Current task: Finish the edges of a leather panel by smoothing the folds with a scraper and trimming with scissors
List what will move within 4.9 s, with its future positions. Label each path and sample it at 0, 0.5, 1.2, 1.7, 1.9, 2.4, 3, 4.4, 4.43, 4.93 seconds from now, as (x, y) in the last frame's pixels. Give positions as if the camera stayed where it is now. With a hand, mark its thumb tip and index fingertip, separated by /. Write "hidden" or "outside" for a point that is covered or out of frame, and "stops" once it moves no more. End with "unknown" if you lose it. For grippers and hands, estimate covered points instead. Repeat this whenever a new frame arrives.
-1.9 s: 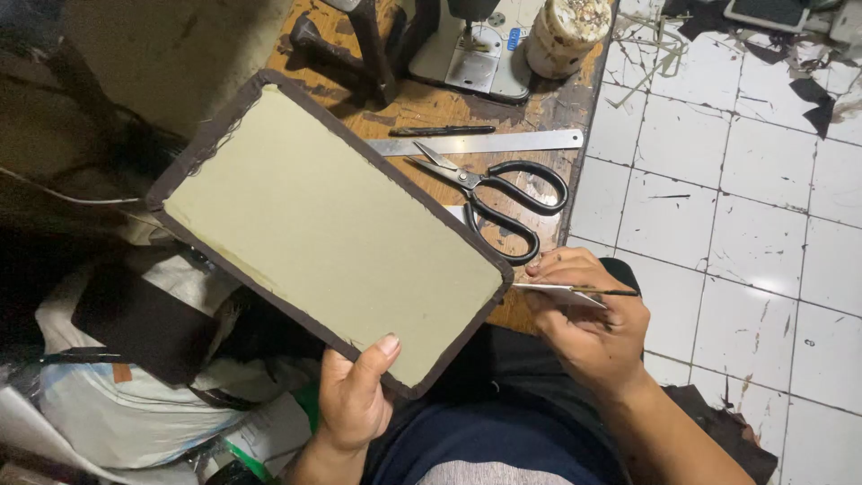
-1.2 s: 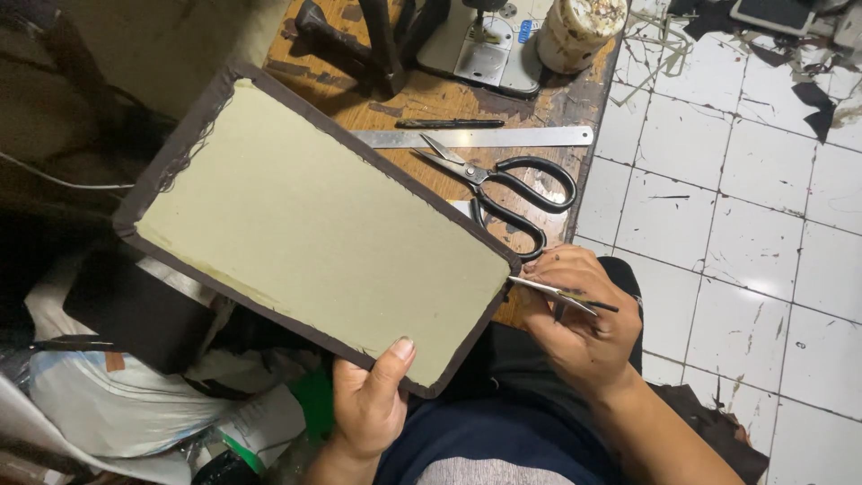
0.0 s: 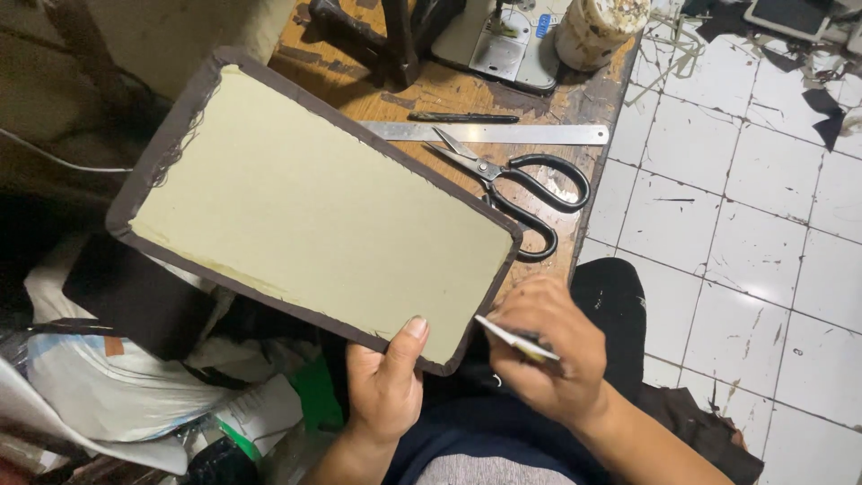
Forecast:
pale green panel with dark brown folded edges: (312, 213) (312, 207) (309, 208) (322, 231) (330, 286) (309, 280) (310, 294) (322, 323) (322, 323) (396, 303)
flat white scraper card with thin stick: (519, 339) (507, 356) (502, 364) (525, 320) (557, 291) (560, 309) (550, 321) (544, 315) (547, 314) (567, 244)
left hand: (417, 326)/(403, 280) (422, 317)/(399, 273) (421, 309)/(409, 270) (445, 314)/(422, 276) (411, 336)/(395, 304) (390, 326)/(371, 290) (400, 328)/(374, 291) (433, 330)/(410, 298) (433, 330)/(409, 297) (443, 431)/(444, 440)
right hand: (490, 338)/(493, 325) (478, 353)/(482, 344) (473, 358)/(477, 350) (493, 329)/(499, 320) (527, 301)/(532, 297) (528, 308)/(533, 300) (516, 310)/(530, 307) (504, 311)/(514, 307) (506, 312)/(514, 306) (539, 248)/(553, 243)

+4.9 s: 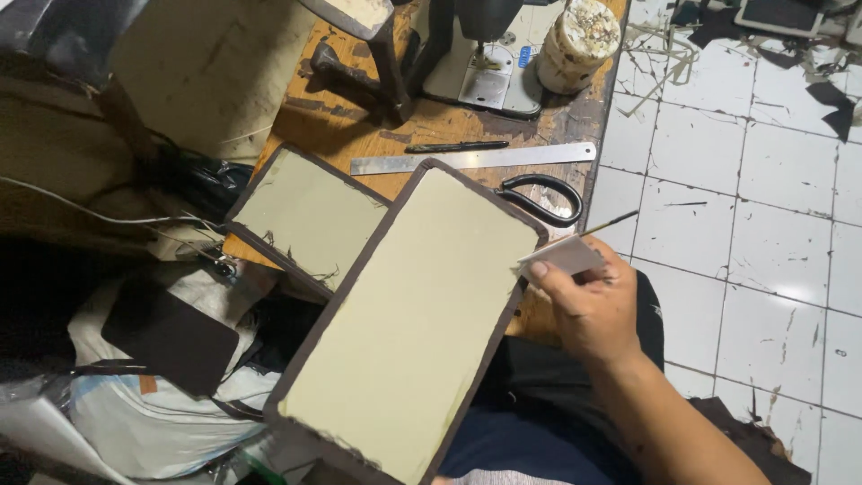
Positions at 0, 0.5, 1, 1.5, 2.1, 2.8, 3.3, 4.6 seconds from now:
pale green panel with dark brown folded edges: (408, 327) (407, 311) (407, 295) (410, 287) (403, 280) (394, 259) (400, 256) (385, 229)
flat white scraper card with thin stick: (562, 259) (583, 245) (559, 253) (548, 268) (522, 296) (539, 287) (505, 312) (476, 381)
right hand: (535, 265)/(549, 259) (545, 250)/(562, 240) (524, 256)/(538, 252) (520, 270)/(523, 265) (495, 298)/(500, 291) (503, 291)/(510, 286) (484, 315)/(487, 307) (457, 380)/(455, 371)

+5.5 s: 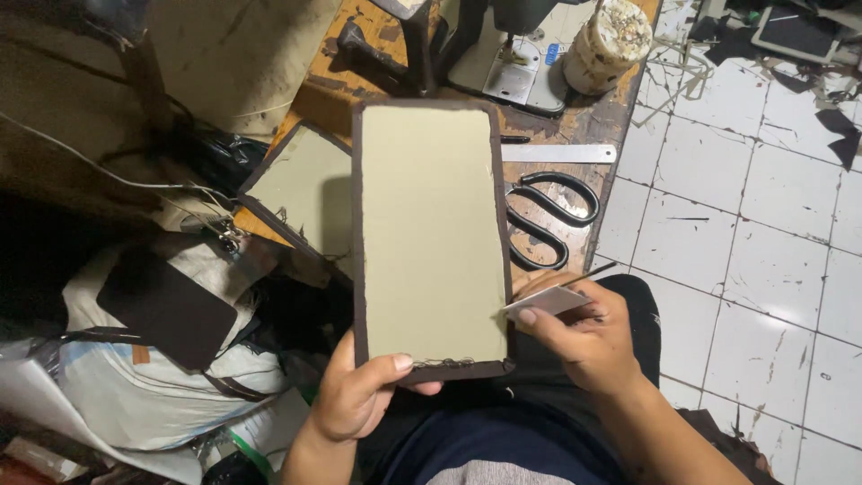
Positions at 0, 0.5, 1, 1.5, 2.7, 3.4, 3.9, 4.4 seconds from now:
pale green panel with dark brown folded edges: (431, 238) (412, 227) (403, 223) (385, 220) (347, 270) (341, 264) (337, 250) (338, 248)
flat white scraper card with thin stick: (550, 302) (535, 315) (533, 340) (557, 314) (553, 319) (528, 351) stops
left hand: (406, 359)/(416, 319) (396, 353)/(403, 310) (392, 348)/(400, 309) (392, 343)/(396, 303) (409, 356)/(383, 305) (412, 346)/(385, 296) (421, 331)/(400, 286) (427, 322)/(401, 279)
right hand: (522, 311)/(531, 309) (515, 316)/(517, 316) (515, 331)/(513, 334) (524, 320)/(523, 316) (529, 316)/(535, 307) (505, 346)/(506, 336) (495, 354)/(498, 343) (493, 352)/(499, 341)

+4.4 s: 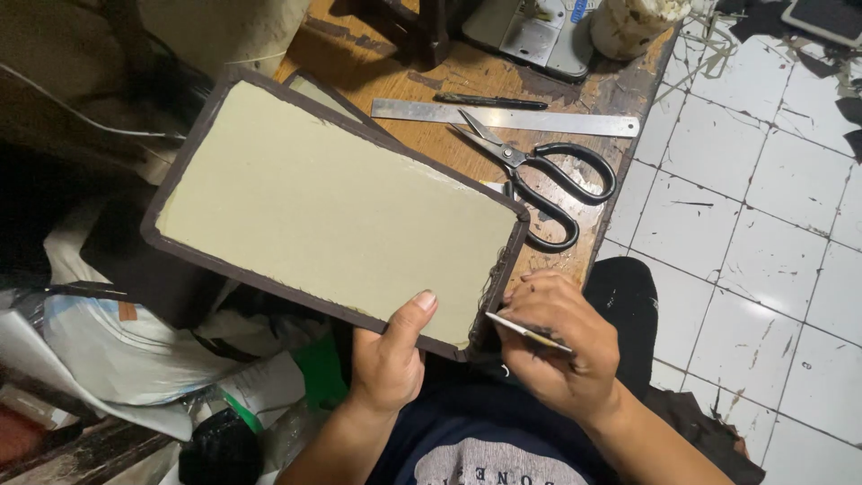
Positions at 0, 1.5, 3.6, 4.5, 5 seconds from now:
pale green panel with dark brown folded edges: (334, 214) (326, 279) (418, 253) (412, 243) (415, 234)
flat white scraper card with thin stick: (529, 333) (574, 295) (598, 225) (566, 257) (559, 261)
left hand: (427, 299)/(401, 251) (415, 320)/(438, 306) unknown
right hand: (497, 335)/(505, 324) (533, 288)/(546, 283) (564, 235)/(578, 226) (534, 251)/(544, 249) (524, 262)/(531, 254)

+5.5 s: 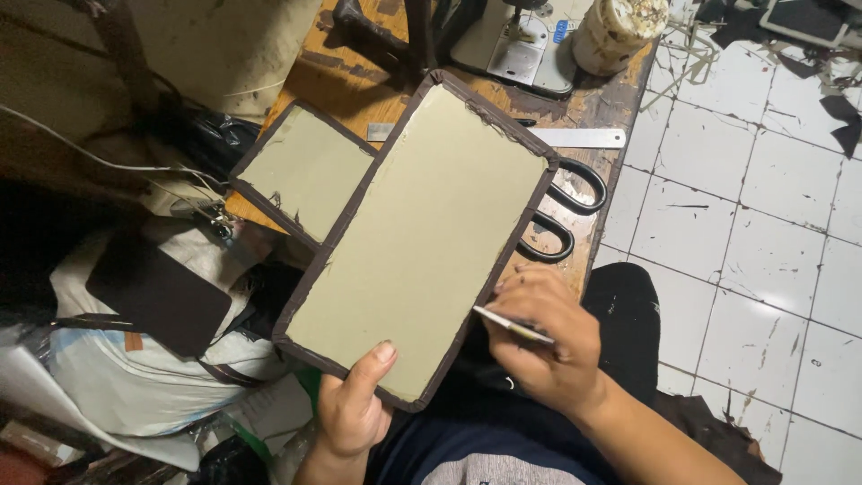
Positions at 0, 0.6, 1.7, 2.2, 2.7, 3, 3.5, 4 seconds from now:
pale green panel with dark brown folded edges: (416, 240) (385, 243) (350, 208) stops
flat white scraper card with thin stick: (515, 325) (516, 324) (579, 266) (582, 268) (577, 268) (577, 262) (551, 203) (556, 133)
black-handled scissors: (550, 199) (550, 199) (550, 199) (550, 199) (550, 199) (550, 199) (517, 174) (518, 130)
small white paper piece: (491, 226) (491, 226) (491, 226) (491, 226) (491, 226) (491, 226) (489, 238) (512, 361)
steel ruler: (544, 137) (544, 137) (544, 137) (544, 137) (544, 137) (544, 137) (544, 137) (488, 111)
black pen: (525, 123) (525, 123) (525, 123) (525, 123) (525, 123) (525, 123) (525, 123) (483, 94)
left hand: (383, 350)/(357, 297) (342, 345)/(332, 294) (417, 475)/(438, 456) unknown
right hand: (489, 321)/(495, 313) (486, 328)/(489, 319) (553, 265)/(562, 257) (552, 262)/(561, 260) (550, 263)/(555, 264) (552, 256)/(559, 255) (541, 208)/(536, 201) (541, 137)/(543, 133)

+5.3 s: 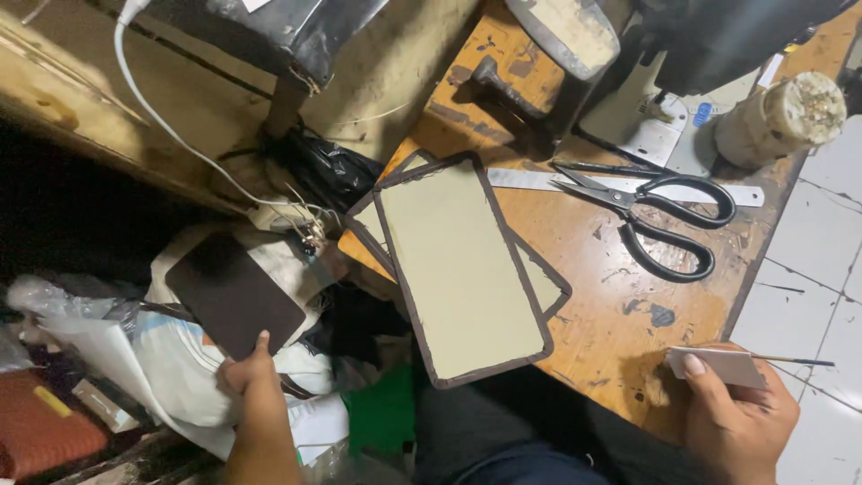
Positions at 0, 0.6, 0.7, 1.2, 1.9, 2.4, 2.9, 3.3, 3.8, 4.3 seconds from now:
beige panel with dark brown leather back and edges: (236, 296) (254, 359) (242, 394) outside (720, 396) (634, 339) (669, 357) (672, 359) (674, 358) (664, 344)
flat white scraper card with thin stick: (718, 365) (729, 373) (740, 384) outside (773, 392) (796, 424) (758, 430) (748, 443) (735, 465) outside
left hand: (261, 332)/(232, 362) (294, 422)/(271, 399) (318, 439)/(294, 396) (495, 407)/(496, 403) outside/(567, 407) (550, 436)/(523, 362) (564, 450)/(541, 374) (568, 453)/(546, 379) (574, 447)/(556, 377) (576, 436)/(553, 367)
right hand: (687, 357)/(697, 356) (708, 366)/(709, 364) (715, 382)/(717, 375) outside (748, 384)/(755, 401) (745, 414)/(753, 404) (704, 418)/(726, 418) (703, 433)/(723, 429) (697, 462)/(709, 458) outside

